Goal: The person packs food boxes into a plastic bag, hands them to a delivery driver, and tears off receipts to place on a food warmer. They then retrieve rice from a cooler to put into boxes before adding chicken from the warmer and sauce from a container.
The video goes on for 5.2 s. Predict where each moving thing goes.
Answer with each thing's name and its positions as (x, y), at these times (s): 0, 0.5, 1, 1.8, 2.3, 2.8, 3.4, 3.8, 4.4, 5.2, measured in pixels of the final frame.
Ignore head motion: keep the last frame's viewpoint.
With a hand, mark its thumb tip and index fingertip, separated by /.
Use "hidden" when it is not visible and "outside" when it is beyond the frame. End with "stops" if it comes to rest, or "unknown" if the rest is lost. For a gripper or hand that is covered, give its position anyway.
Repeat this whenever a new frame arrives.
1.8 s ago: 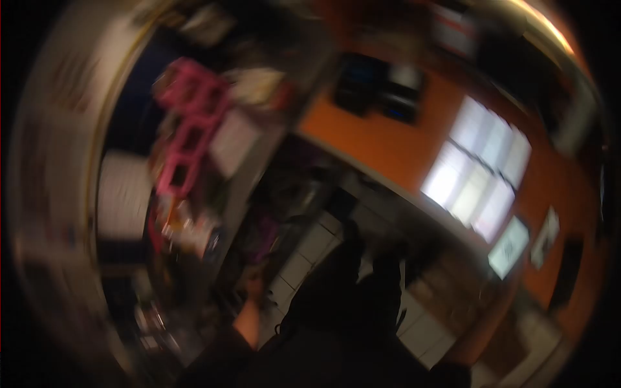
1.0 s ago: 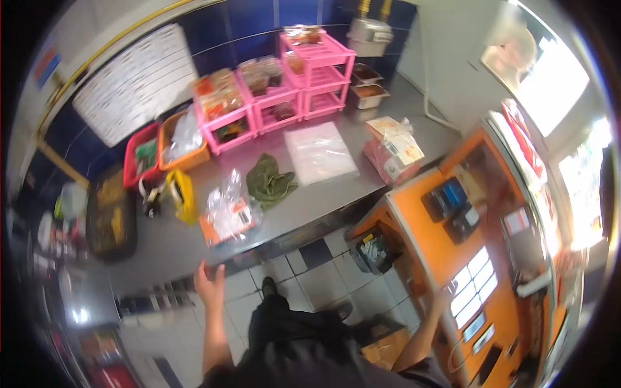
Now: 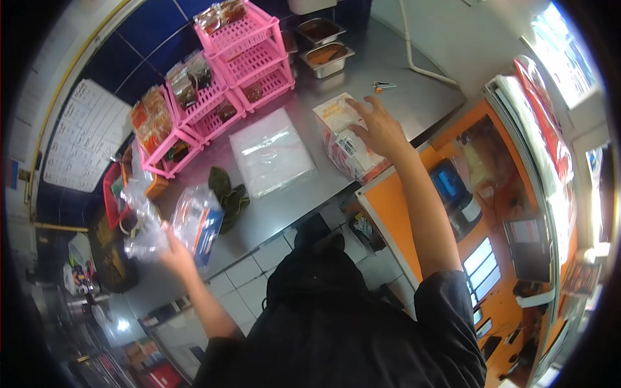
orange food box in clear plastic bag: (194, 228) (254, 139) (258, 133) (255, 134) (254, 129) (250, 142) (241, 136) (246, 135) (254, 133) (246, 133)
white and yellow food boxes in clear plastic bag: (351, 138) (348, 131) (348, 132) (348, 128) (348, 128) (347, 130) (342, 129) (347, 126) stops
left hand: (167, 221)/(173, 230) (253, 150)/(251, 156) (254, 145)/(248, 145) (254, 146)/(250, 148) (249, 143)/(245, 142) (241, 159)/(245, 160) (247, 150)/(245, 149) stops
right hand: (356, 121)/(353, 100) (348, 113)/(357, 107) (359, 108)/(365, 115) (362, 106)/(364, 111) (346, 114)/(359, 112) (346, 115)/(355, 111) (342, 111)/(350, 107) (365, 109)/(365, 110) (368, 140)/(360, 126) (358, 119)/(364, 118)

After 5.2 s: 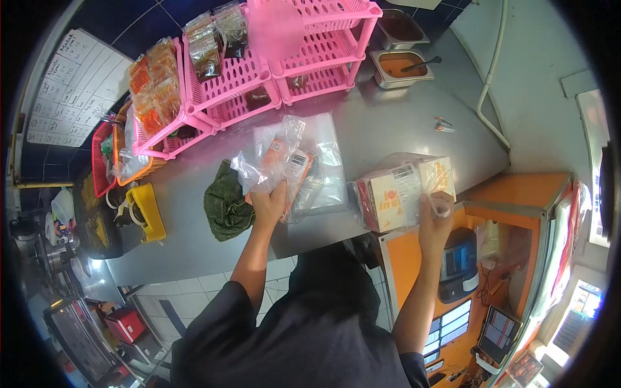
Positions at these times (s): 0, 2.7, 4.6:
orange food box in clear plastic bag: (288, 170) (312, 197) hidden
white and yellow food boxes in clear plastic bag: (406, 192) (521, 364) (531, 359)
left hand: (280, 175)/(279, 172) (324, 206)/(304, 203) (322, 189)/(304, 187)

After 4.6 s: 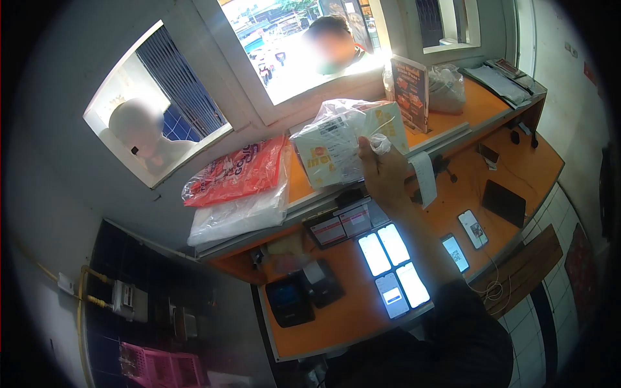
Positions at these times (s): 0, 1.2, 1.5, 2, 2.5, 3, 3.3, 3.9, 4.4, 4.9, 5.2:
orange food box in clear plastic bag: hidden hidden outside outside outside outside outside outside (280, 329) (335, 296) (339, 303)
white and yellow food boxes in clear plastic bag: (347, 144) (337, 125) (331, 120) (329, 140) (329, 140) (329, 140) (329, 140) (329, 140) (329, 140) hidden hidden
left hand: (241, 387)/outside outside outside outside outside outside outside outside (258, 345)/(259, 341) (336, 343)/(333, 329) (348, 347)/(348, 339)
right hand: (361, 139)/(361, 147) (343, 97)/(349, 108) (326, 84)/(336, 83) (371, 304)/(374, 300) (393, 309)/(396, 293) (380, 240)/(384, 219) (379, 237)/(380, 212) (378, 264)/(381, 243) (313, 329)/(306, 303) (342, 335)/(335, 301) (354, 344)/(343, 301)

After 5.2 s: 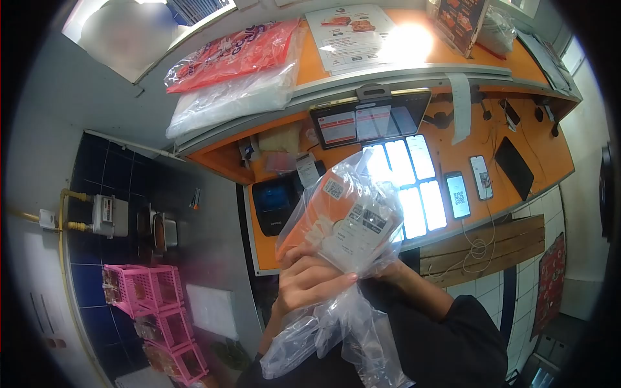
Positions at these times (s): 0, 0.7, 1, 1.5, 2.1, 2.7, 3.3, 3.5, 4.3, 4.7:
orange food box in clear plastic bag: (342, 218) (352, 174) (381, 86) (388, 20) (372, 18) (381, 30) stops
white printed receipt: (308, 171) (308, 171) (308, 171) (308, 171) (308, 171) (308, 171) (291, 172) (317, 202) (351, 264) (348, 303)
left hand: (350, 280)/(356, 272) (321, 284)/(295, 262) (316, 277)/(315, 266) (304, 281)/(301, 272) (307, 279)/(303, 269) (304, 275)/(300, 266) (322, 260)/(322, 250) (329, 235)/(327, 225) (355, 269)/(354, 259) (352, 308)/(350, 302)
right hand: (352, 274)/(346, 217) (382, 205)/(376, 157) (425, 87)/(404, 75) (415, 17)/(415, 5) (400, 9)/(393, 14) (375, 98)/(368, 98) (290, 191)/(294, 180) (323, 218)/(320, 206) (384, 181)/(384, 177) (398, 58)/(407, 52)

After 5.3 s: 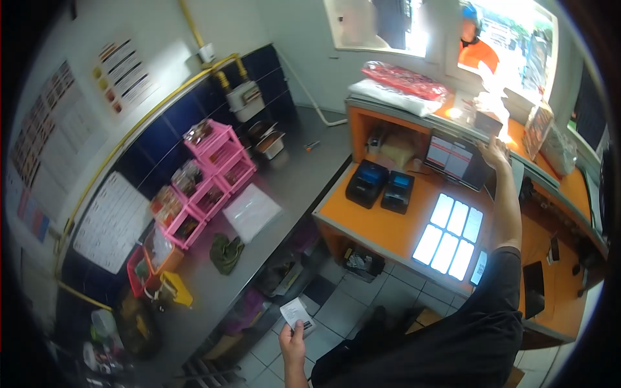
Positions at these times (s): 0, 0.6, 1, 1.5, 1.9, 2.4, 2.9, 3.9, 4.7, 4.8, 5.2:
white printed receipt: (297, 315) (261, 337) (249, 371) outside hidden hidden hidden hidden hidden hidden hidden
left hand: (299, 318)/(303, 316) (264, 341)/(269, 336) (257, 378)/(261, 377) outside unknown
right hand: (478, 140)/(492, 130) (397, 184)/(397, 181) (229, 361)/(232, 366) outside unknown

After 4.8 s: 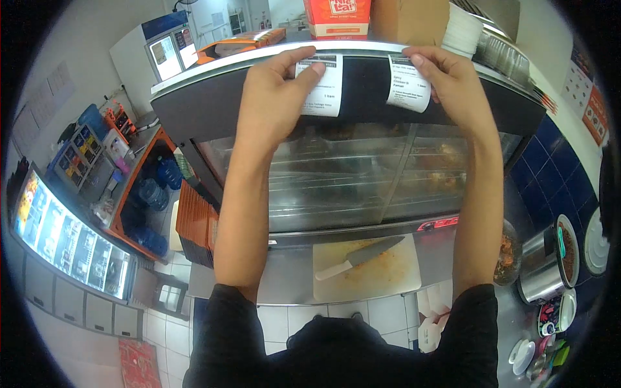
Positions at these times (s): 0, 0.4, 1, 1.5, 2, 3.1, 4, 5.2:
white printed receipt: (408, 83) (393, 90) (395, 85) (405, 79) (438, 69) (417, 81) stops
white printed receipt: (322, 85) (327, 88) (360, 82) (368, 57) (376, 74) (372, 80) stops
left hand: (318, 66)/(307, 55) (321, 66)/(314, 51) (342, 75)/(336, 57) (363, 73)/(342, 59) (358, 87)/(319, 41) (192, 186)/(201, 182) (232, 176)/(233, 171) (237, 168)/(240, 166)
right hand: (415, 54)/(408, 52) (413, 64)/(410, 51) (407, 66)/(406, 50) (408, 69)/(412, 48) (451, 77)/(449, 62) (234, 259)/(249, 244) (342, 324)/(354, 320) (343, 326)/(351, 327)

